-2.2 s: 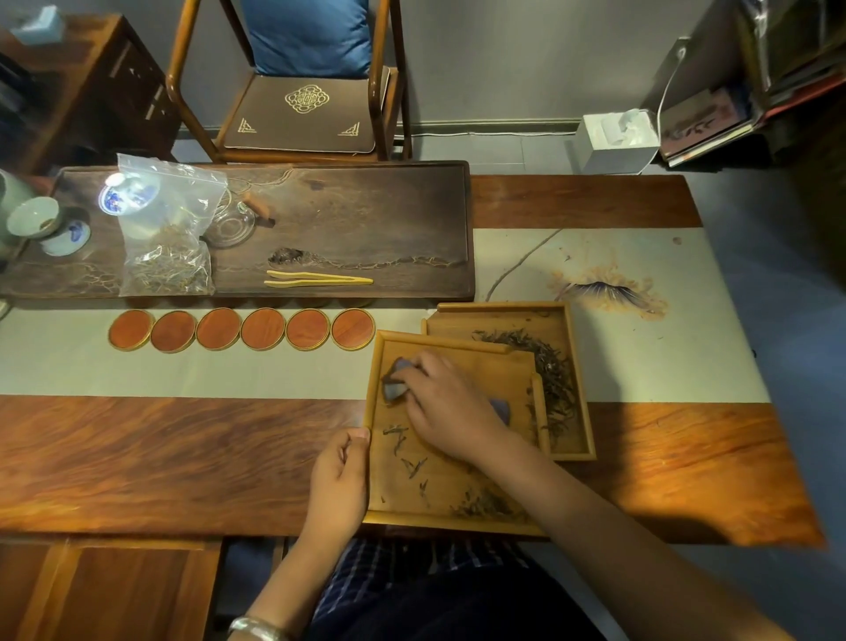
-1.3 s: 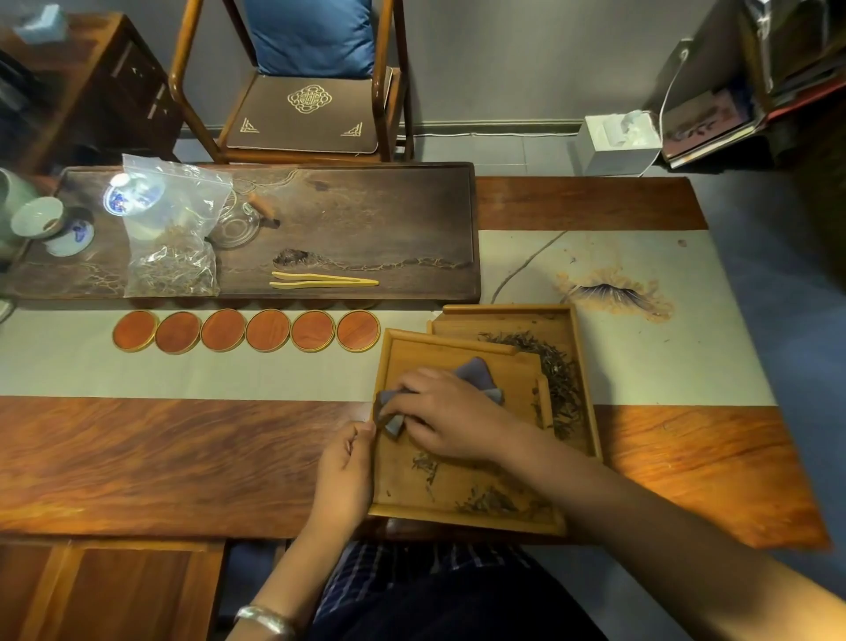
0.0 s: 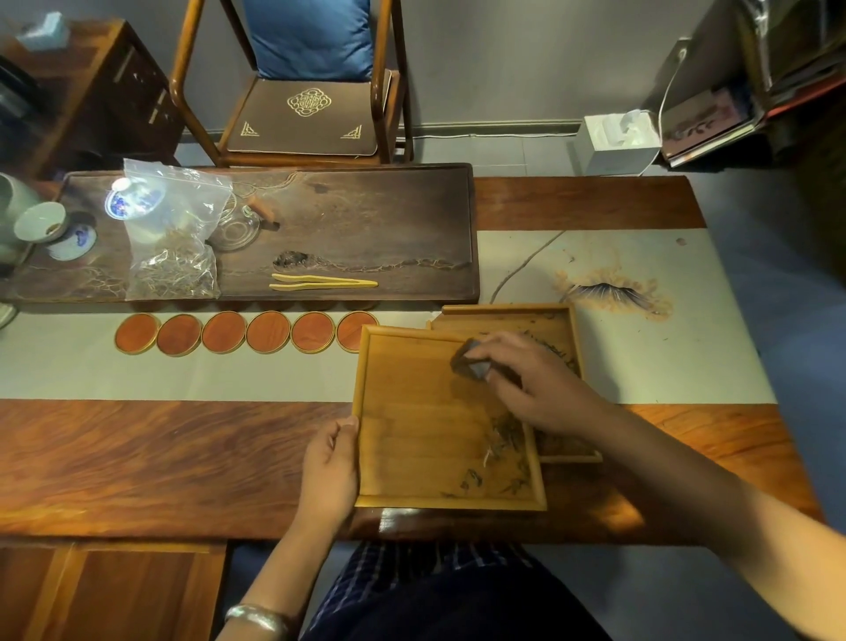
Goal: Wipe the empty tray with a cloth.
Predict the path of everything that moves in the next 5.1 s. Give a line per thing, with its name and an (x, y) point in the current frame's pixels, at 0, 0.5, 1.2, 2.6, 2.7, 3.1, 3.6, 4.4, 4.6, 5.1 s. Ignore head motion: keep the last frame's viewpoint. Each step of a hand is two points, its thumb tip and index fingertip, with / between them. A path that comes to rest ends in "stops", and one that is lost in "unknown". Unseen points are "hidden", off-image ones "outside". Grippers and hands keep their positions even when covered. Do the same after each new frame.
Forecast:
square bamboo tray: (444, 419) (440, 402) (428, 405) (429, 414) (428, 415) (427, 422) (434, 414) (443, 436) (437, 424) (439, 431)
folded blue-grey cloth: (486, 367) (492, 457) (512, 451) (561, 427) (556, 417) (553, 397) (508, 489) (510, 398) (468, 469) (488, 435)
left hand: (350, 417)/(371, 427) (349, 406)/(368, 417) (335, 414)/(353, 436) (336, 408)/(355, 432) (334, 409)/(352, 432) (333, 419)/(345, 448) (342, 409)/(354, 441) (347, 420)/(356, 455) stops
right hand: (486, 373)/(460, 356) (451, 469)/(424, 454) (477, 466)/(451, 452) (520, 430)/(504, 418) (515, 417)/(500, 403) (514, 388)/(503, 373) (471, 501)/(445, 484) (504, 407)/(488, 383) (468, 480)/(442, 456) (488, 452)/(469, 427)

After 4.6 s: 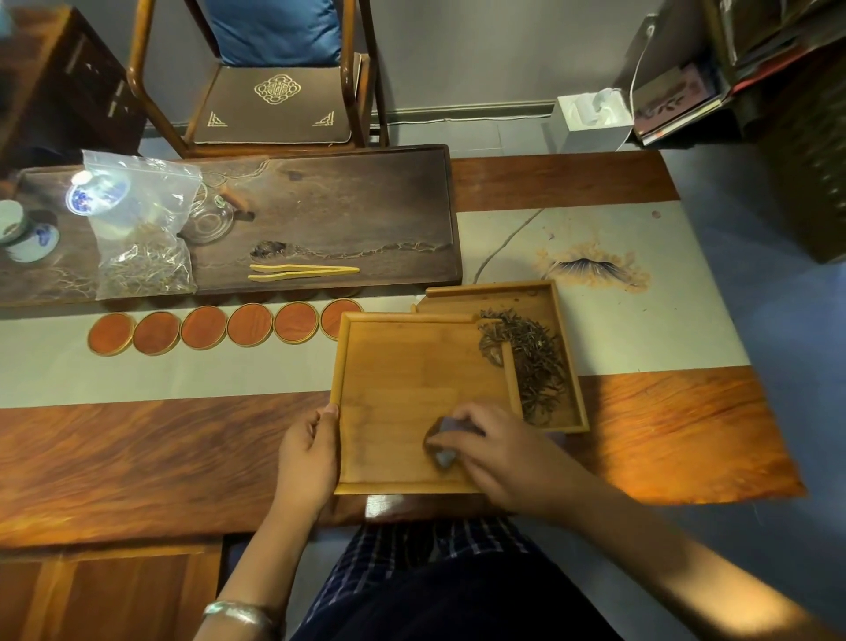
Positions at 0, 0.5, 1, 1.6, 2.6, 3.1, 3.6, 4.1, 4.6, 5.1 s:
square bamboo tray: (427, 403) (429, 410) (431, 422) (423, 420) (422, 414) (428, 418) (414, 414) (419, 412) (425, 427) (425, 413)
folded blue-grey cloth: (460, 444) (478, 411) (499, 363) (493, 372) (525, 374) (550, 393) (546, 373) (476, 353) (527, 344) (509, 371)
left hand: (330, 402)/(343, 436) (331, 407)/(345, 437) (333, 416)/(345, 446) (327, 413)/(338, 441) (325, 410)/(342, 427) (333, 413)/(349, 427) (318, 409)/(334, 421) (322, 409)/(337, 432) (326, 418)/(332, 454) (325, 407)/(336, 436)
right hand: (460, 454)/(433, 433) (479, 427)/(458, 404) (494, 372)/(483, 352) (492, 378)/(476, 359) (518, 373)/(506, 355) (511, 379)/(505, 365) (536, 344)/(532, 327) (465, 357)/(460, 333) (518, 337)/(515, 319) (500, 378)/(492, 359)

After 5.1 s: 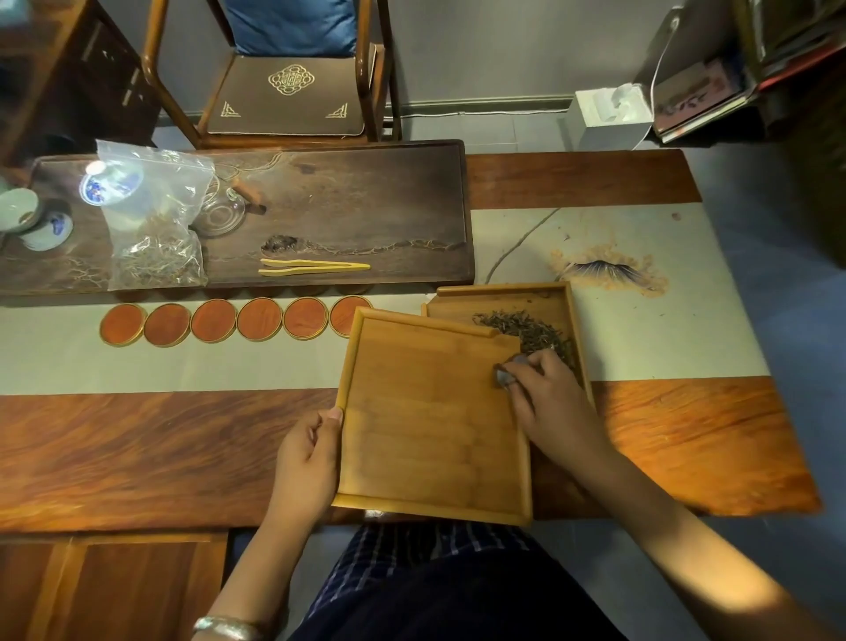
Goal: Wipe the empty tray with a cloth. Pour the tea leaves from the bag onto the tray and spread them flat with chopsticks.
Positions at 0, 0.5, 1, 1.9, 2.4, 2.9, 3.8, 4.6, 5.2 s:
square bamboo tray: (434, 416) (428, 409) (403, 396) (376, 384) (380, 380) (360, 369) (290, 432) (301, 426) (301, 426)
folded blue-grey cloth: (521, 375) (557, 343) (468, 257) (431, 262) stops
left hand: (333, 407)/(343, 436) (325, 403)/(336, 436) (299, 400)/(314, 432) (276, 401)/(302, 415) (282, 398)/(305, 417) (258, 387)/(281, 405) (205, 449)/(185, 467) (105, 329)/(104, 320) (145, 267)/(130, 250)
right hand: (511, 382)/(503, 363) (554, 336)/(547, 323) (463, 249)/(455, 242) (444, 244)/(445, 235) (435, 240)/(437, 227) (432, 350)/(433, 362) (354, 435)/(360, 429) (260, 309)/(268, 302) (175, 260)/(203, 259)

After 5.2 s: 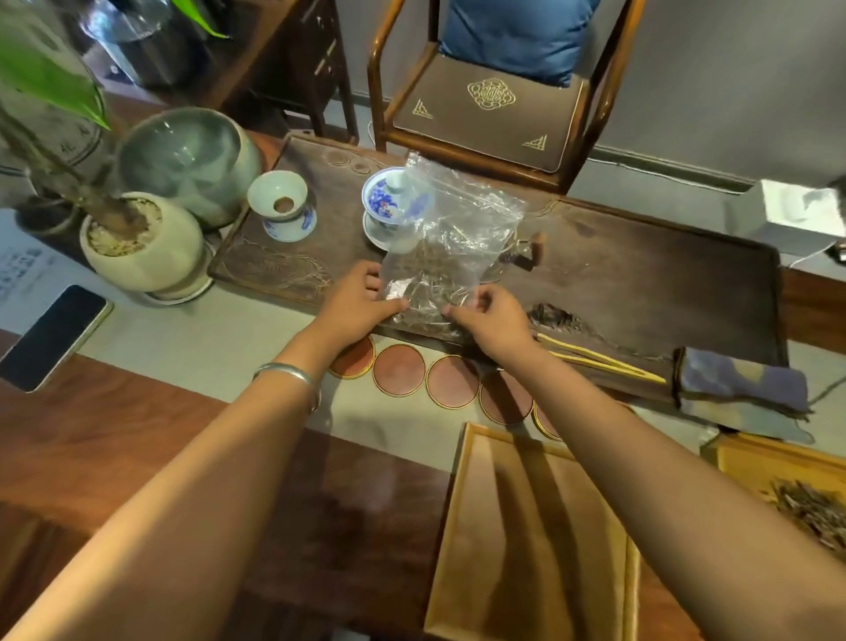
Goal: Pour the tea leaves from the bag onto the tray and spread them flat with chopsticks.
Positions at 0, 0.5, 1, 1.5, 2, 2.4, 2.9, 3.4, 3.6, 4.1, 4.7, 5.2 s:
clear plastic zip bag: (443, 251) (450, 339) (485, 474) (490, 515) (431, 489) (423, 510) (427, 531) (418, 527) (396, 522) (397, 519) (385, 513) (501, 493)
left hand: (409, 305)/(388, 276) (426, 409)/(414, 349) (453, 569)/(450, 476) (443, 615)/(442, 506) (387, 556)/(372, 477) (393, 479)/(397, 506) (412, 493)/(425, 515) (356, 480)/(382, 513) (317, 485)/(325, 535) (327, 471)/(332, 511) (340, 478)/(335, 511) (384, 609)/(389, 471)
right hand: (445, 308)/(468, 312) (481, 414)/(485, 396) (662, 399)/(650, 377) (535, 418)/(533, 436) (481, 465)/(488, 459) (417, 503)/(441, 504) (422, 509)/(425, 544) (443, 463)/(432, 504) (494, 460)/(499, 501) (489, 473)/(516, 498) (365, 520)/(400, 457) (470, 551)/(461, 549)

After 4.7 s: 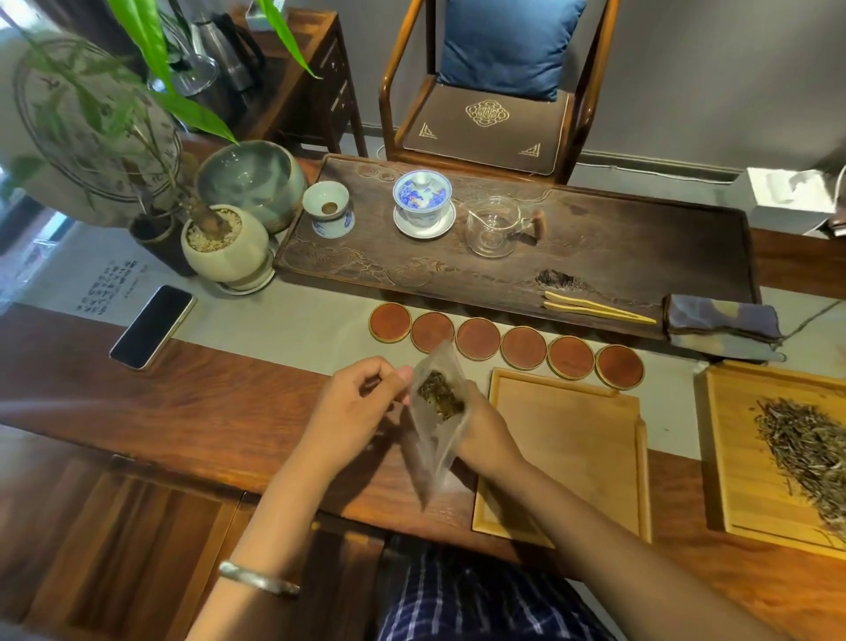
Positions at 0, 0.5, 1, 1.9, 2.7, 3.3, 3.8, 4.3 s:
clear plastic zip bag: (438, 416) (526, 398) (566, 458) (578, 539) (592, 499) (617, 516) (634, 511) (635, 513)
left hand: (409, 367)/(405, 397) (446, 472)/(437, 387) (545, 553)/(545, 494) (563, 567)/(553, 557) (540, 505)/(540, 508) (562, 510)/(559, 495) (575, 490)/(571, 477) (589, 511)/(581, 482)
right hand: (420, 434)/(442, 391) (506, 443)/(498, 441) (561, 501)/(563, 469) (611, 554)/(604, 579) (653, 537)/(658, 503) (682, 539)/(687, 525) (695, 541)/(716, 534) (710, 524)/(726, 516)

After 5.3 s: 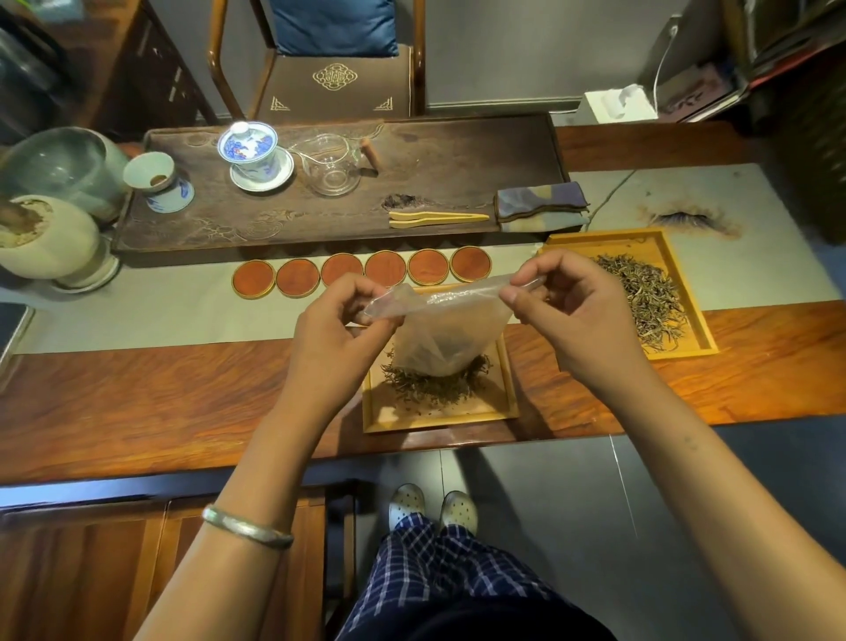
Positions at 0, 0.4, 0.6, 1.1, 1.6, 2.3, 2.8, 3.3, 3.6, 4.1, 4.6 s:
clear plastic zip bag: (447, 324) (443, 316) (444, 316) (460, 366) (421, 360) (231, 321) (232, 333) stops
bamboo tea tongs (chopsticks): (436, 218) (436, 218) (436, 218) (436, 218) (436, 218) (436, 218) (436, 218) (436, 218) (437, 215) (451, 254) (467, 376)
left hand: (402, 311)/(394, 300) (398, 303)/(387, 293) (396, 306)/(384, 297) (405, 390)/(404, 377) (318, 351)/(365, 357) (169, 355)/(172, 354) (177, 354)/(163, 376) (300, 337)/(302, 342) (346, 348)/(346, 357) (358, 370)/(357, 367) (363, 392)/(359, 392)
right hand: (502, 293)/(511, 281) (500, 286)/(511, 275) (505, 288)/(512, 282) (531, 315)/(483, 370) (449, 333)/(446, 329) (264, 308)/(264, 315) (257, 310)/(281, 321) (429, 216)/(436, 200) (426, 219)/(427, 211) (448, 261)/(453, 247) (463, 386)/(468, 368)

